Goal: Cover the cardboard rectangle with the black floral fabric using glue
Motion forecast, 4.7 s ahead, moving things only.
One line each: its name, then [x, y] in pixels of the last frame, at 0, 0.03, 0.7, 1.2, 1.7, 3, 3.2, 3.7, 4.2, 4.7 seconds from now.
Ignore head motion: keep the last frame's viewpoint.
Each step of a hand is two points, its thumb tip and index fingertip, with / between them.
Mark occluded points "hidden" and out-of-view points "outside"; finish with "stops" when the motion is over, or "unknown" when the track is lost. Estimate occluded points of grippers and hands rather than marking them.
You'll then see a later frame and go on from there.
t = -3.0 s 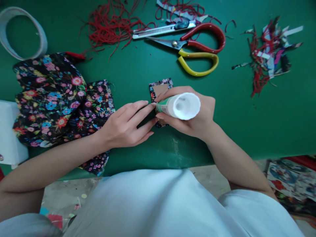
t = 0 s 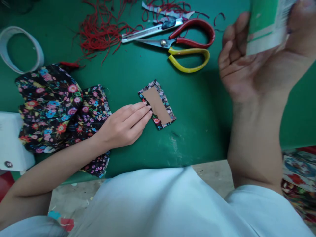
green and white glue tube: [268, 23] [269, 22] [264, 15] [271, 6] stops
cardboard rectangle backed with floral fabric: [157, 105] [157, 105] [157, 106] [157, 105] [156, 104] [143, 101] [141, 100] [142, 107] [141, 105] [144, 103]
left hand: [143, 124]/[156, 115] [143, 124]/[156, 115] [142, 123]/[154, 114] [142, 123]/[152, 115] [142, 121]/[152, 113] [132, 104]/[129, 105] [134, 108]/[126, 118] [135, 106]/[123, 119] [132, 109]/[125, 122] [136, 111]/[129, 120]
right hand: outside/[236, 23] outside/[236, 21] [227, 30]/outside [170, 89]/[175, 91] [162, 92]/[162, 92] [147, 108]/[159, 115] [145, 109]/[154, 116] [141, 118]/[145, 123] [140, 116]/[147, 123] [140, 114]/[146, 120]

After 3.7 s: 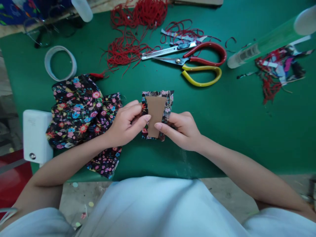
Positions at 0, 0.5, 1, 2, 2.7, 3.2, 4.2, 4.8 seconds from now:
cardboard rectangle backed with floral fabric: [156, 115] [155, 114] [157, 112] [161, 106] [162, 105] [166, 102] [166, 106] [160, 113]
left hand: [151, 115]/[137, 125] [148, 117]/[138, 128] [150, 119]/[141, 126] [152, 122]/[140, 131] [151, 122]/[142, 132] [154, 125]/[143, 132] [154, 130]/[143, 134] [154, 130]/[139, 136]
right hand: [154, 125]/[157, 131] [153, 123]/[159, 130] [154, 122]/[157, 127] [157, 117]/[157, 121] [157, 115]/[157, 116] [158, 114]/[159, 115] [159, 118]/[158, 119] [156, 124]/[157, 128]

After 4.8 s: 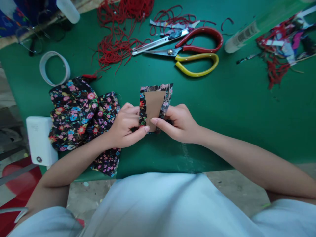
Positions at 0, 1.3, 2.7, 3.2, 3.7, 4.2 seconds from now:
green and white glue tube: [268, 20] [268, 20] hidden [279, 11] [258, 23] [233, 66]
cardboard rectangle backed with floral fabric: [155, 108] [151, 126] [152, 107] [160, 108] [161, 109] [162, 109]
left hand: [150, 126]/[137, 134] [141, 112]/[131, 126] [150, 118]/[153, 100] [146, 119]/[162, 109] [153, 129]/[165, 113] [154, 128]/[163, 112]
right hand: [151, 120]/[154, 124] [152, 118]/[159, 124] [163, 103]/[167, 93] [247, 21]/[196, 47] [202, 57]/[198, 61] [199, 78]/[190, 73]

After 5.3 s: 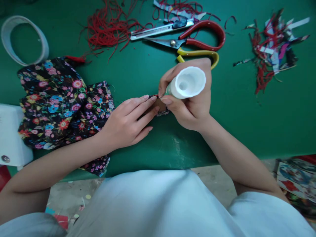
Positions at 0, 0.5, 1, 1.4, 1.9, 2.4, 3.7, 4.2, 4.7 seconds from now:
green and white glue tube: [184, 85] [184, 109] [193, 84] [187, 86] [186, 109] [196, 90] [166, 122] [186, 109] [204, 97]
left hand: [153, 126]/[158, 109] [154, 130]/[158, 108] [154, 131]/[158, 108] [154, 131]/[157, 108] [153, 130]/[159, 108] [154, 130]/[158, 108] [153, 130]/[158, 108] [152, 130]/[158, 109] [141, 116]/[157, 103]
right hand: [161, 97]/[171, 82] [161, 119]/[167, 103] [178, 98]/[188, 73] [164, 101]/[165, 88] [168, 120]/[171, 106] [215, 102]/[181, 83] [167, 137]/[159, 123] unknown

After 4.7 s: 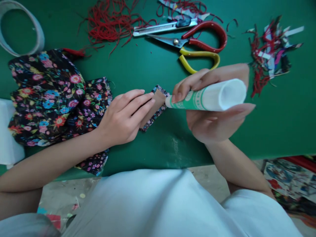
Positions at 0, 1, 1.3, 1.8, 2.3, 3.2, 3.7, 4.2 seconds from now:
green and white glue tube: [207, 97] [158, 136] [153, 144] [176, 116] [178, 112] [163, 140] [182, 124] [157, 136]
cardboard rectangle backed with floral fabric: [154, 109] [157, 102] [155, 105] [148, 113] [148, 113] [157, 103] [153, 105] [157, 101]
right hand: [243, 107]/[190, 92] [161, 157]/[146, 136] [156, 165]/[141, 145] [184, 130]/[163, 116] [184, 123]/[161, 111] [192, 173]/[152, 144] [203, 135]/[160, 120] [158, 155]/[142, 135]

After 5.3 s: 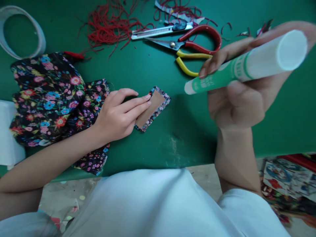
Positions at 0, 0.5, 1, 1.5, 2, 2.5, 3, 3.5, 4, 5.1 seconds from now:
green and white glue tube: [244, 67] [233, 57] [253, 43] [277, 24] [269, 30] stops
cardboard rectangle backed with floral fabric: [152, 109] [152, 109] [153, 109] [152, 109] [152, 109] [151, 109] [152, 112] [150, 118] [147, 122] [152, 134]
left hand: [139, 111]/[151, 104] [139, 110]/[152, 104] [139, 111]/[151, 102] [138, 111]/[149, 98] [142, 112]/[146, 94] [141, 112]/[145, 95] [142, 109]/[144, 97] [143, 105]/[143, 100] [142, 107]/[146, 99] [144, 113]/[131, 123]
right hand: [253, 86]/[244, 50] [216, 68]/[235, 29] unknown

